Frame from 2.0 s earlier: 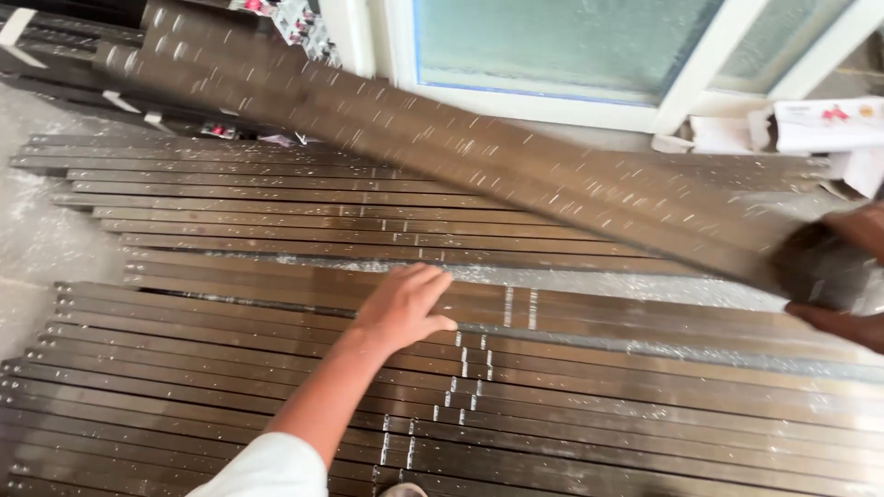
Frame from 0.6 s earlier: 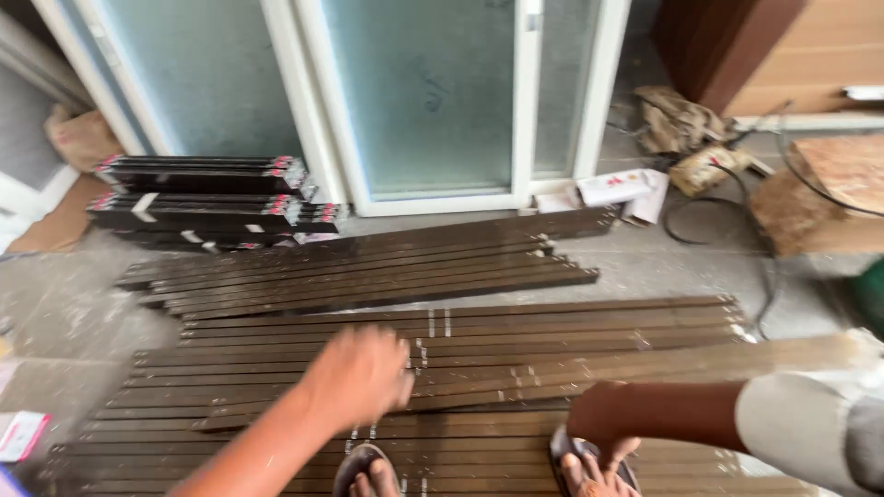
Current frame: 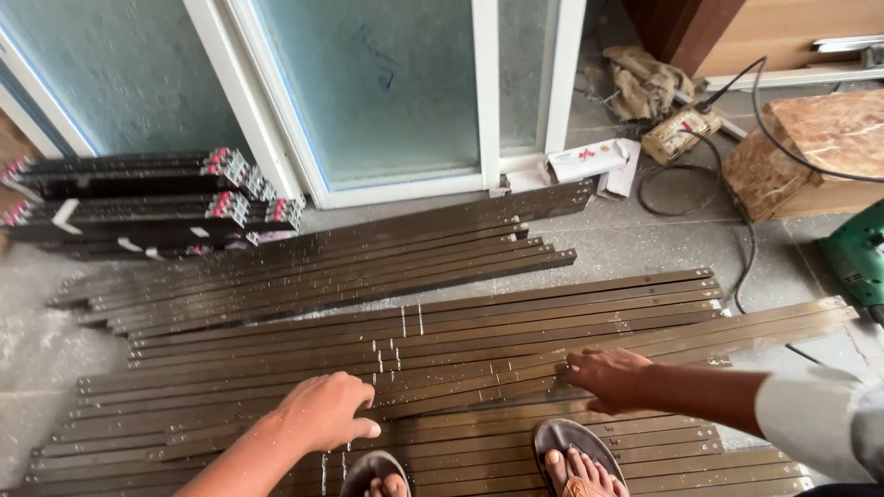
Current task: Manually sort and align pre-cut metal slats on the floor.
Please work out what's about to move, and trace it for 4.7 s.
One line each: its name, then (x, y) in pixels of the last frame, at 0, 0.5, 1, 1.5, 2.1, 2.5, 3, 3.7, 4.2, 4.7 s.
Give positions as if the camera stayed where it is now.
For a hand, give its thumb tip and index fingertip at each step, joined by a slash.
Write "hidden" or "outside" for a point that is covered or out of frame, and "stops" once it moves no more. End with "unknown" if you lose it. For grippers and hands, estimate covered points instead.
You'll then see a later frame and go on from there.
left hand: (373, 434)/(357, 415) (313, 467)/(303, 452) (350, 496)/(342, 485) (350, 480)/(343, 474) (357, 379)/(353, 378) (371, 380)/(370, 385) (376, 378)/(379, 384) (376, 374)/(373, 380) stops
right hand: (587, 412)/(556, 379) (572, 382)/(559, 371) (581, 377)/(577, 369) (573, 381)/(574, 366) (542, 349)/(538, 351) (550, 348)/(546, 352) stops

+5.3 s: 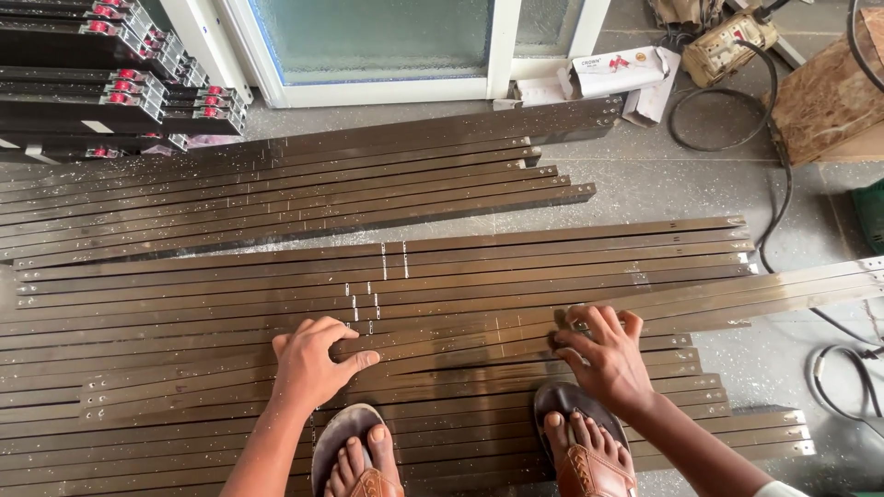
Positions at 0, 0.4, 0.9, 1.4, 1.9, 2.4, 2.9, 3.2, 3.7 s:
bundle of brown metal slats: (503, 333) (501, 333) (503, 336) (505, 335) (510, 333) (512, 329) (513, 317) (514, 311) (506, 310)
left hand: (378, 359)/(353, 340) (379, 361)/(353, 340) (379, 361)/(353, 340) (388, 363)/(359, 335) (464, 373)/(420, 316) (461, 366)/(417, 330) (430, 386)/(422, 294) (489, 350)/(447, 290) (481, 343)/(441, 311)
right hand: (557, 356)/(557, 340) (553, 356)/(553, 336) (550, 354)/(556, 337) (551, 359)/(557, 326) (539, 359)/(557, 294) (547, 350)/(567, 300) (542, 337)/(563, 286) (548, 336)/(566, 282) (729, 411)/(752, 364)

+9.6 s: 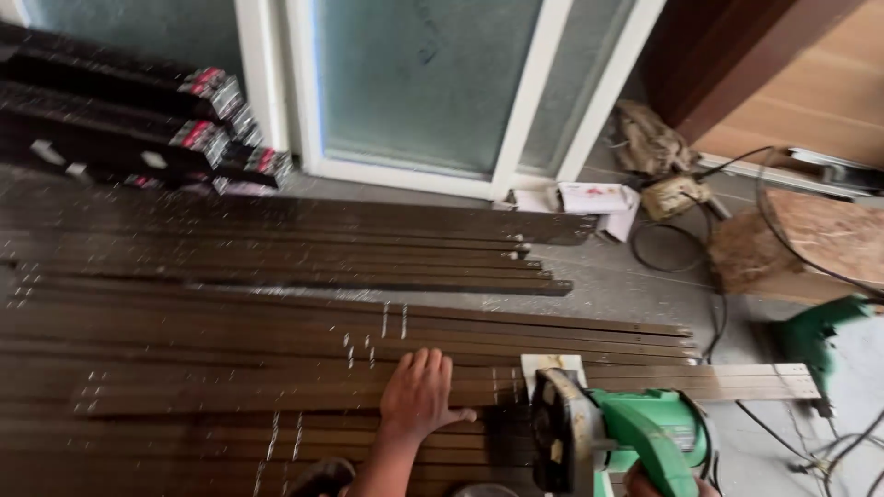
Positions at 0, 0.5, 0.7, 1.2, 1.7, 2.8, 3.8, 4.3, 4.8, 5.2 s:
green handheld circular saw: hidden hidden (603, 436) (597, 434) (585, 430) (575, 426) (574, 419) (570, 411) (573, 401) (571, 394)
left hand: (474, 420)/(432, 371) (462, 429)/(423, 383) (462, 432)/(422, 386) stops

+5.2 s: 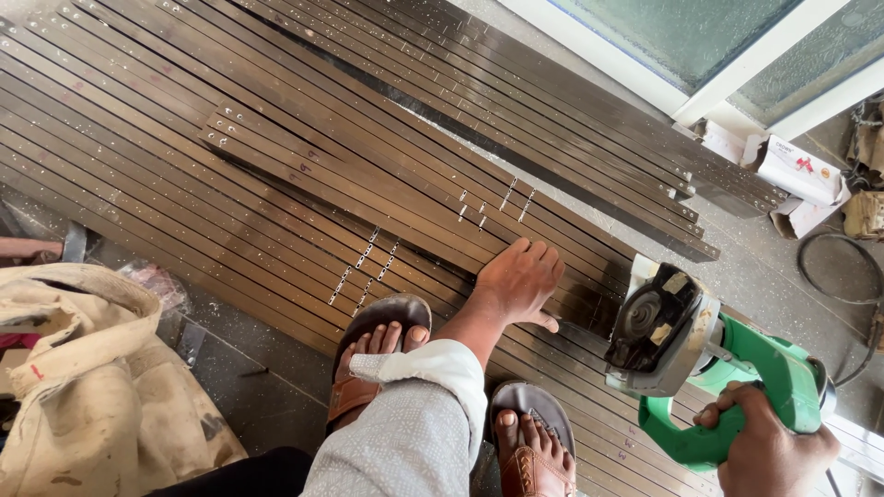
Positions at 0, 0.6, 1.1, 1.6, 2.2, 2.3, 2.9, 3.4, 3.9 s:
green handheld circular saw: (716, 356) (720, 381) (685, 377) (684, 375) (682, 368) (684, 364) (690, 355) (689, 344) (778, 376)
left hand: (554, 337)/(534, 273) (556, 336)/(535, 272) (553, 335)/(536, 272) (552, 335)/(534, 274) (553, 337)/(535, 274) (553, 335)/(535, 274) (556, 334)/(537, 273) (554, 334)/(540, 269) (555, 333)/(555, 263)
right hand: (737, 387)/(732, 388) (752, 419)/(754, 407) (708, 421)/(710, 409) (702, 423)/(708, 405) (706, 419)/(698, 411) (705, 414)/(699, 411) (716, 428)/(699, 408) (715, 376)/(714, 376) (854, 419)/(834, 404)

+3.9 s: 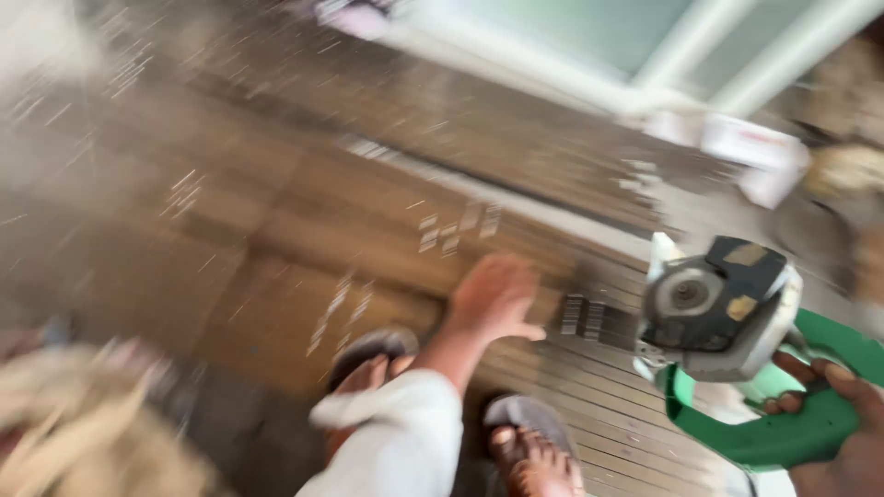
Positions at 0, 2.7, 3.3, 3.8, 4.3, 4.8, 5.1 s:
bundle of brown metal slats: (577, 316) (595, 324) (591, 328) (577, 324) (573, 318) (590, 324) (590, 324)
green handheld circular saw: (760, 345) outside hidden hidden hidden hidden hidden
small pale-handled brush: hidden outside (651, 334) hidden hidden hidden hidden
left hand: (542, 338)/(531, 270) (532, 341)/(509, 278) (534, 350)/(507, 293) (527, 351)/(509, 282) (512, 342)/(508, 271) (488, 359)/(522, 257) (380, 336)/(429, 241)

